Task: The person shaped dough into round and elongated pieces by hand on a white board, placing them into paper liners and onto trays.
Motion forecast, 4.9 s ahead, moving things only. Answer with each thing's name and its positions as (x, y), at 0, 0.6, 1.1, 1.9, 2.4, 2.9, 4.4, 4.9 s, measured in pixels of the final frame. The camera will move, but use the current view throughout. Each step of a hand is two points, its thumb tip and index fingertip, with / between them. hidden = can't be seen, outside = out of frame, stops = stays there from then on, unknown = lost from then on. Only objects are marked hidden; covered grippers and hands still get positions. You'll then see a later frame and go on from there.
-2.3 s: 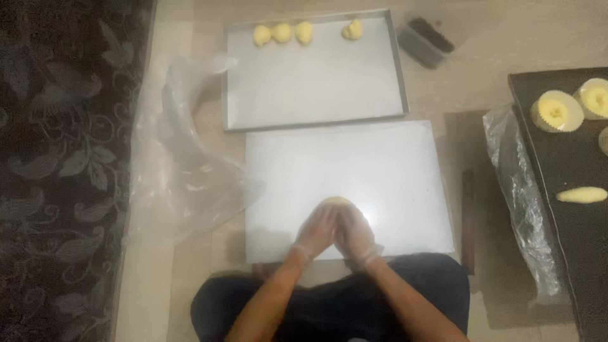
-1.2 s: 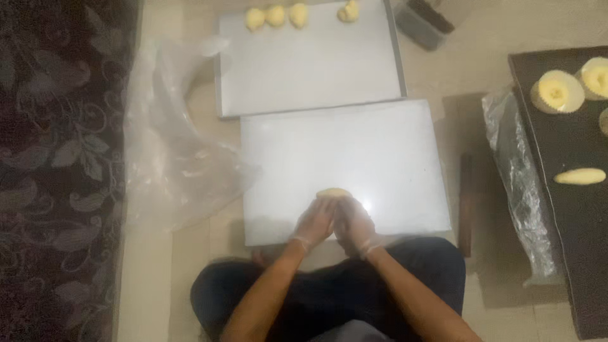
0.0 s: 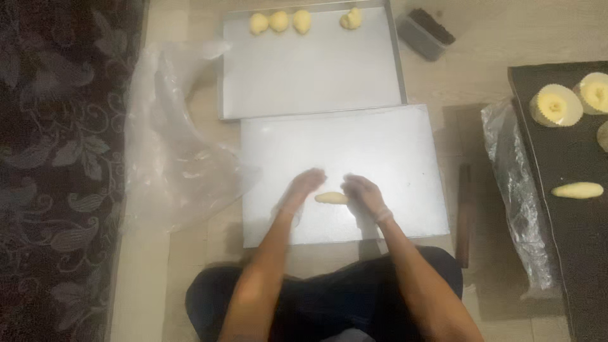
elongated yellow dough piece: (332, 198) (326, 223) (333, 209) (333, 211) (332, 211) (334, 217) (330, 211) (330, 213)
left hand: (316, 177)/(320, 169) (332, 211)/(329, 206) (332, 218)/(330, 195) (319, 205)/(318, 202) (335, 218)/(333, 209) (332, 222)/(332, 212) (312, 206)/(310, 206) (322, 213)/(321, 209)
right hand: (346, 197)/(344, 187) (335, 215)/(333, 201) (332, 219)/(335, 191) (345, 213)/(347, 202) (336, 240)/(338, 212) (334, 222)/(333, 216) (352, 216)/(351, 211) (336, 221)/(335, 212)

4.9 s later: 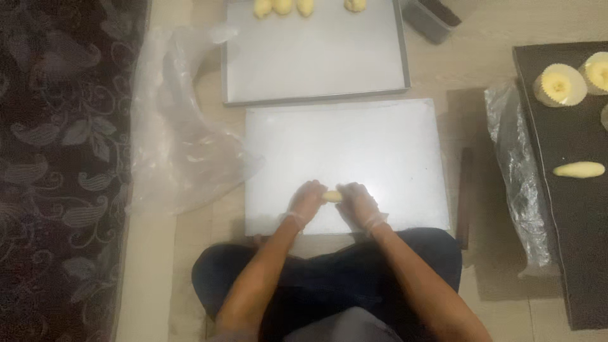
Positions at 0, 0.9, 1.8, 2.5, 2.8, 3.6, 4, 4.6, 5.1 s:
elongated yellow dough piece: (333, 197) (334, 194) (329, 200) (523, 215) outside outside outside outside hidden
left hand: (325, 197)/(323, 193) (318, 197)/(316, 192) (324, 201)/(324, 195) (455, 247)/(457, 201) (400, 233)/(398, 202) (383, 217)/(377, 198) (382, 212)/(376, 195) (372, 202)/(366, 188) (316, 171)/(312, 161)
right hand: (338, 204)/(337, 195) (350, 194)/(348, 186) (335, 206)/(335, 198) (527, 226)/(520, 204) outside outside outside outside (452, 135)/(451, 117)

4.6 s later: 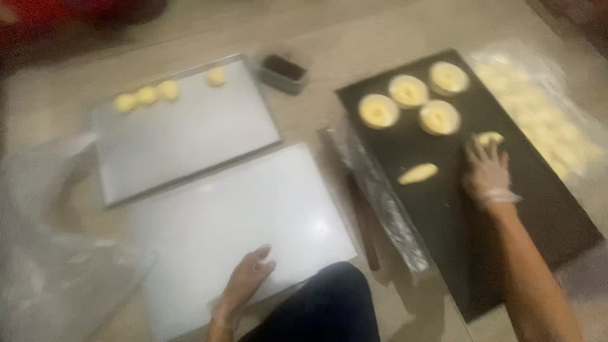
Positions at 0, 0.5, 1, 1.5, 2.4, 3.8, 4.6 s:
yellow dough piece: (125, 103) (125, 103) (125, 103) (125, 103) (125, 103) (129, 116) (253, 197)
yellow dough ball: (146, 95) (146, 95) (146, 95) (146, 95) (131, 107) (188, 215) (188, 215)
yellow dough ball: (168, 90) (168, 90) (168, 90) (173, 89) (150, 112) (207, 195) (207, 195)
left hand: (272, 262)/(268, 247) (219, 245)/(214, 235) (189, 223)/(172, 212) (190, 222)/(168, 211) (188, 226)/(166, 217) (178, 233)/(173, 222) (188, 232)/(173, 221)
right hand: (471, 173)/(468, 137) (303, 183)/(299, 167) (210, 127)/(215, 120) (178, 87)/(187, 88) (134, 101)/(138, 110) (133, 120)/(141, 118) (228, 88)/(235, 79)

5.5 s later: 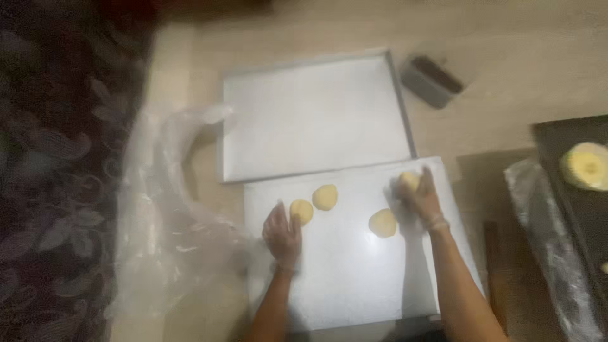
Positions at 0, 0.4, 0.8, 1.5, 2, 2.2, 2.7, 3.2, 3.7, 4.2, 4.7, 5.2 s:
yellow dough piece: (383, 223) (381, 233) (352, 318) (385, 307) outside outside outside (357, 250) (356, 266) (356, 272) stops
lumpy yellow dough ball: (409, 181) (419, 216) stops
left hand: (293, 213)/(280, 203) (310, 237)/(301, 229) (346, 302)/(346, 288) (364, 286)/(374, 293) (364, 292)/(388, 320) outside/(388, 334) outside/(366, 341) (341, 257)/(332, 259) (344, 301)/(339, 283) (359, 296)/(354, 281) (351, 309)/(349, 293) (354, 315)/(353, 299)
right hand: (402, 178)/(421, 165) (372, 239)/(383, 230) (388, 315)/(385, 296) (404, 286)/(380, 289) (423, 315)/(404, 307) (394, 341)/(396, 306) (375, 340)/(374, 331) (377, 262)/(379, 253) (370, 307)/(377, 297) (357, 313)/(365, 296) (361, 330)/(359, 322) (354, 336)/(352, 322)

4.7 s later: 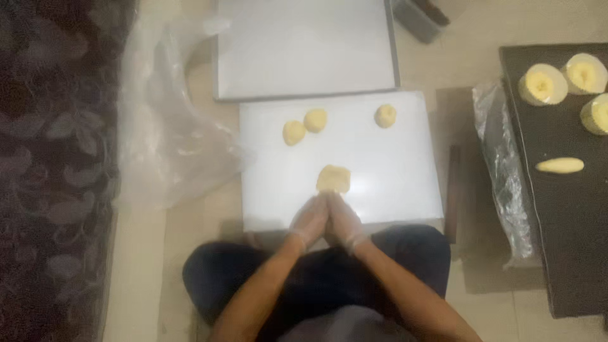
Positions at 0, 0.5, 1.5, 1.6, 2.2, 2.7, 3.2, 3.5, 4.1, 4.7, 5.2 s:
yellow dough piece: (333, 179) (334, 178) (338, 180) (334, 184) (334, 181) (335, 179) (334, 181) (334, 184) (333, 179) (334, 189) (334, 193)
left hand: (327, 205)/(327, 196) (330, 211)/(330, 201) (333, 176)/(331, 172) (325, 167)/(323, 162) (333, 186)/(331, 174) (333, 190)/(333, 179) (337, 200)/(339, 187) (331, 184)/(329, 179) (333, 196)/(332, 189) (333, 208)/(335, 196) (329, 214)/(329, 198)
right hand: (334, 220)/(333, 216) (328, 219)/(327, 212) (337, 178)/(341, 171) (351, 164)/(351, 164) (336, 190)/(337, 191) (336, 194)/(341, 196) (339, 206)/(343, 206) (338, 186)/(339, 182) (329, 192)/(331, 186) (334, 205)/(341, 200) (339, 185)/(341, 183)

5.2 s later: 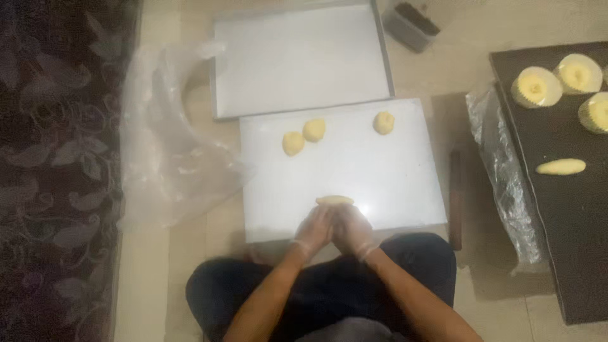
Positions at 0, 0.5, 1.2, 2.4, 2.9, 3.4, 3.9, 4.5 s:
left hand: (331, 221)/(331, 205) (333, 219)/(334, 205) (325, 204)/(322, 185) (331, 203)/(330, 196) (329, 207)/(332, 200) (326, 209)/(330, 191) (328, 206)/(322, 200) (320, 202)/(319, 192)
right hand: (338, 193)/(341, 190) (335, 226)/(338, 219) (332, 211)/(342, 187) (349, 204)/(348, 199) (339, 209)/(337, 200) (342, 215)/(343, 192) (342, 209)/(340, 204) (354, 206)/(355, 197)

